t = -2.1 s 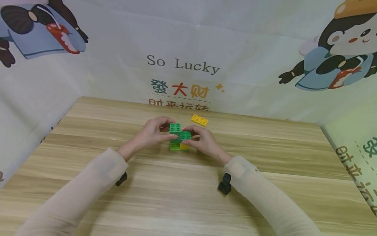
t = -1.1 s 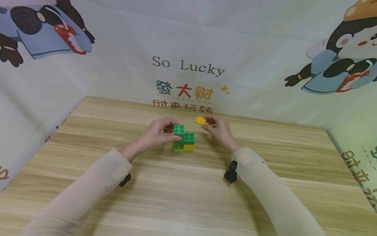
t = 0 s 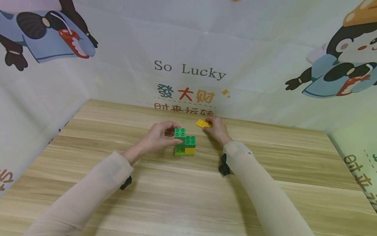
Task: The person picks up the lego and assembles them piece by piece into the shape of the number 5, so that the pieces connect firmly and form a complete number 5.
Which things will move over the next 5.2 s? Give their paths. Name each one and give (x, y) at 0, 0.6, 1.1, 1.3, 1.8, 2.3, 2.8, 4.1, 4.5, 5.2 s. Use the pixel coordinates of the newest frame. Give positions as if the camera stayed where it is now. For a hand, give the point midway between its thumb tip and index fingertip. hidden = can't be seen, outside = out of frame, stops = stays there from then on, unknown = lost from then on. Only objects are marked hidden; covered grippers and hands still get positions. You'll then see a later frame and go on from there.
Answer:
flat yellow lego plate: (204, 125) (203, 126) (197, 123) (194, 121) (188, 130) (187, 130) (186, 130) (187, 129) (189, 130) (185, 130)
right hand: (199, 124) (198, 126) (192, 123) (189, 123) (183, 129) (182, 129) (181, 130) (182, 130) (184, 129) (180, 129)

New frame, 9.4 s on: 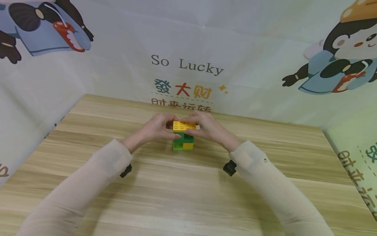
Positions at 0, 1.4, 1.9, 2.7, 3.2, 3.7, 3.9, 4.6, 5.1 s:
flat yellow lego plate: (184, 126) (185, 126) (185, 125) (185, 125) (185, 125) (184, 125) (184, 125) (184, 121) (184, 115)
left hand: (176, 131) (175, 131) (169, 132) (171, 131) (171, 132) (172, 132) (172, 132) (172, 129) (172, 124)
right hand: (178, 126) (189, 127) (190, 135) (186, 137) (185, 137) (186, 136) (186, 136) (186, 134) (186, 132)

